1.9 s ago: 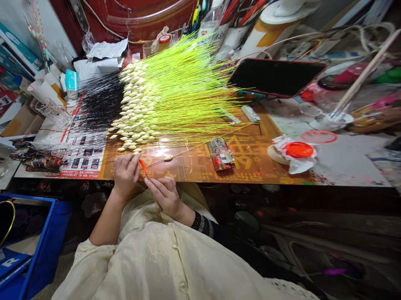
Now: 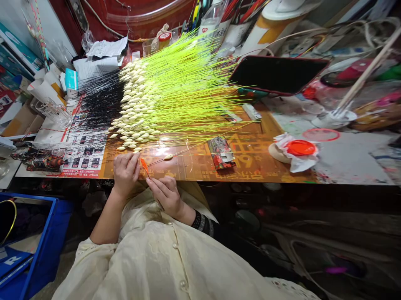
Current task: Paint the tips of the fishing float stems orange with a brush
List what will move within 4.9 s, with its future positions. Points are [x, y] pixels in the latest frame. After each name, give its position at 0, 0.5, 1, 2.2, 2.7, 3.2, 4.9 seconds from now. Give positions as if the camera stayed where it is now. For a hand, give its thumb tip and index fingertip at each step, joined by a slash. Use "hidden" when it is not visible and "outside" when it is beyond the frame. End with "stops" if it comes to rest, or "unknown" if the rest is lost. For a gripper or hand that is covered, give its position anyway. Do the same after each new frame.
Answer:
orange-tipped paint brush: [147, 172] [147, 173] [150, 176] [158, 194] [157, 191] [155, 189] [70, 162]
cream fishing float with thin stem: [137, 150] [137, 150] [137, 151] outside outside outside outside
left hand: [137, 163]/[140, 153] [137, 162]/[139, 153] [136, 164]/[141, 151] outside unknown
right hand: [153, 189]/[148, 179] [154, 190]/[148, 182] [156, 192]/[150, 184] [157, 197]/[154, 196] unknown

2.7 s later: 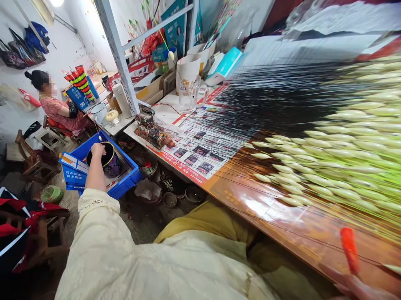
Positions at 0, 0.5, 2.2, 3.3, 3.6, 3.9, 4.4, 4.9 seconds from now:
orange-tipped paint brush: [368, 298] [385, 299] [219, 143] [187, 130] [188, 130] [189, 130] [190, 134] [190, 134]
cream fishing float with thin stem: [93, 132] [101, 135] stops

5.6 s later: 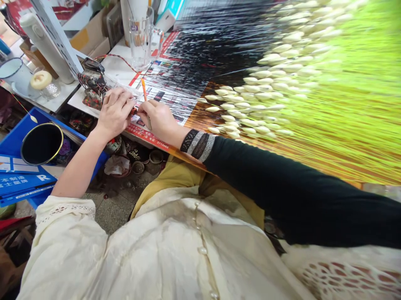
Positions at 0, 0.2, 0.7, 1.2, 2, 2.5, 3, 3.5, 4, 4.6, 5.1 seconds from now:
orange-tipped paint brush: [146, 102] [145, 101] [145, 99] [164, 118] [182, 156] [181, 155] [178, 144] [206, 157] [181, 151] stops
left hand: [135, 114]/[137, 105] [135, 114]/[136, 104] [133, 112]/[136, 103] [150, 128]/[151, 128] [144, 147]/[144, 145] [144, 147]/[145, 146] [154, 150]/[155, 151] [157, 150]/[158, 151] [157, 158]/[158, 159] [162, 158]/[162, 159] [163, 157]/[163, 159]
right hand: [139, 112]/[138, 115] [139, 111]/[138, 115] [142, 113]/[141, 118] [157, 130]/[154, 134] [170, 164]/[163, 164] [170, 162]/[164, 161] [172, 157]/[161, 153] [196, 165]/[188, 160] [177, 162]/[172, 161] stops

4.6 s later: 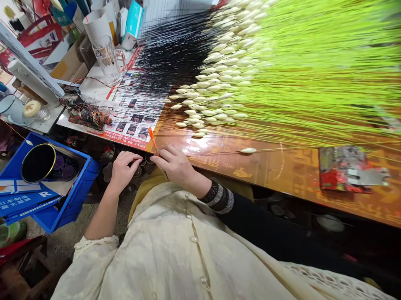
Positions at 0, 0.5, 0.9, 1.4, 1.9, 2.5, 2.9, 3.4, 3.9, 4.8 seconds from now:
orange-tipped paint brush: [157, 150] [157, 150] [157, 150] [157, 150] [158, 149] [160, 143] [138, 145] [127, 122] [123, 119] [121, 116]
left hand: [141, 159]/[142, 161] [142, 159]/[143, 160] [143, 159]/[144, 161] [143, 159]/[144, 155] [140, 157]/[142, 159] [131, 154]/[132, 153] [128, 153]/[130, 153] [112, 141]/[115, 138] [108, 146]/[110, 143] [108, 141]/[112, 138]
right hand: [155, 160]/[151, 160] [156, 160]/[151, 160] [156, 160]/[151, 160] [156, 160]/[151, 160] [156, 160]/[151, 159] [153, 150]/[148, 147] [132, 155]/[131, 154] [118, 131]/[119, 133] [116, 125]/[117, 128] [113, 123]/[115, 127]

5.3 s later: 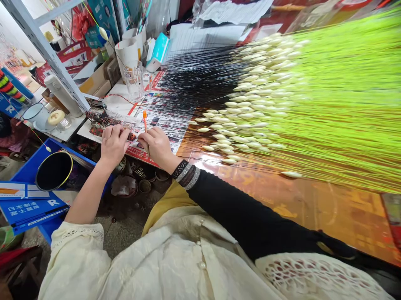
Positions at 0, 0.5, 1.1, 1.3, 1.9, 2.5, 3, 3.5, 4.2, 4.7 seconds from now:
orange-tipped paint brush: [147, 133] [143, 130] [143, 129] [142, 128] [142, 130] [145, 134] [197, 154] [256, 166] [323, 182] outside
cream fishing float with thin stem: [291, 174] [291, 174] [291, 174] [291, 174] [291, 174] [291, 174] [291, 174] [291, 174] [294, 169] [291, 164]
left hand: [128, 141]/[130, 132] [128, 141]/[133, 133] [128, 139]/[133, 129] [128, 139]/[134, 132] [128, 140]/[134, 134] [94, 124]/[93, 125] [96, 123]/[95, 127] unknown
right hand: [139, 137]/[139, 141] [134, 140]/[135, 138] [133, 140]/[135, 137] [133, 140]/[134, 137] [133, 140]/[134, 136] [138, 144]/[136, 139] [184, 164]/[181, 158] [232, 173]/[229, 164] [296, 190]/[303, 170] [390, 226]/outside

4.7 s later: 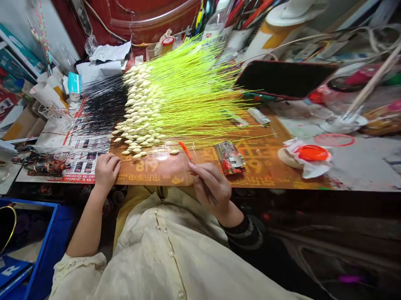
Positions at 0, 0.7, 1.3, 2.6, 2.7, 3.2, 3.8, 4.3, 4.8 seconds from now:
orange-tipped paint brush: [196, 170] [198, 165] [196, 165] [199, 152] [202, 151] [256, 164] outside outside outside
cream fishing float with thin stem: [174, 152] [176, 158] [175, 158] [170, 150] [170, 148] [178, 146] [172, 143] stops
left hand: [118, 161]/[121, 161] [111, 171]/[117, 166] [102, 172]/[108, 167] [146, 165]/[152, 154] [164, 162]/[172, 152] [194, 155]/[200, 149] [194, 153]/[204, 146] stops
right hand: [194, 178]/[189, 165] [190, 173]/[191, 159] [188, 173]/[191, 157] [191, 167]/[193, 149] [193, 165]/[197, 147] [242, 174]/[255, 154] outside outside/[362, 142] outside/[370, 147]

